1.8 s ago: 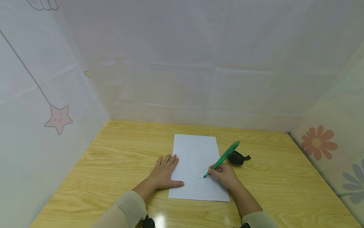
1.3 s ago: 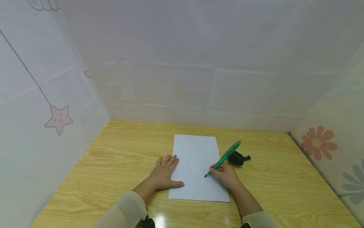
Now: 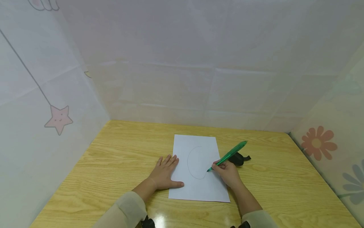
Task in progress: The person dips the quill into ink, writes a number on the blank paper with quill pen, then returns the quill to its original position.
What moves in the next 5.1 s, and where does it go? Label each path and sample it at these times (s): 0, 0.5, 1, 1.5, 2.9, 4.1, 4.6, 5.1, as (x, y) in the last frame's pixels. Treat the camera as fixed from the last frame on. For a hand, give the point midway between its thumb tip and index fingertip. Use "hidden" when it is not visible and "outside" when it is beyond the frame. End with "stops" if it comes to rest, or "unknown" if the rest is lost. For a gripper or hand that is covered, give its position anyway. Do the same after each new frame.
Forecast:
green feather quill pen: (227, 156) (228, 154) (228, 153) (228, 152) (226, 149) (223, 148) stops
right hand: (217, 166) (217, 164) (217, 163) (217, 161) (215, 157) (212, 155) stops

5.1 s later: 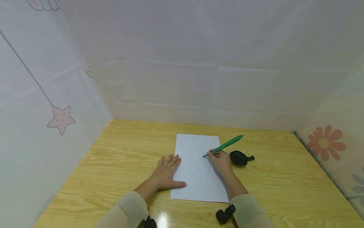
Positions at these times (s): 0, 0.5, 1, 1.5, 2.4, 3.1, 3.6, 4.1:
green feather quill pen: (224, 146) (222, 146) (221, 145) (220, 145) (218, 145) (217, 145) (216, 145) (214, 145)
right hand: (213, 153) (211, 153) (210, 153) (209, 152) (208, 152) (206, 153) (205, 153) (203, 153)

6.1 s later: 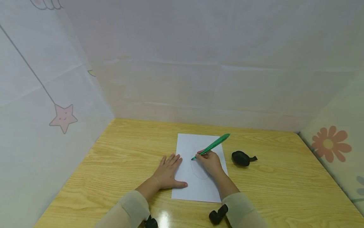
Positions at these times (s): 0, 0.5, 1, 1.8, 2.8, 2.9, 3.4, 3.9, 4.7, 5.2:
green feather quill pen: (212, 146) (215, 146) (222, 147) (240, 150) (264, 155) (266, 155) (264, 161) (253, 168) (248, 169) (255, 175)
right hand: (200, 156) (202, 153) (209, 154) (226, 154) (246, 155) (248, 155) (248, 156) (247, 154) (254, 152) (262, 154)

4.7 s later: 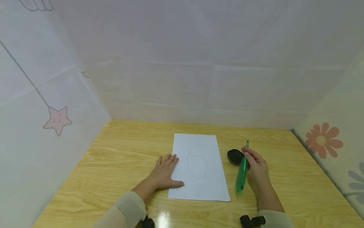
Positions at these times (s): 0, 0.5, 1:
green feather quill pen: (243, 167) (250, 172) (252, 177)
right hand: (249, 150) (257, 152) (254, 159)

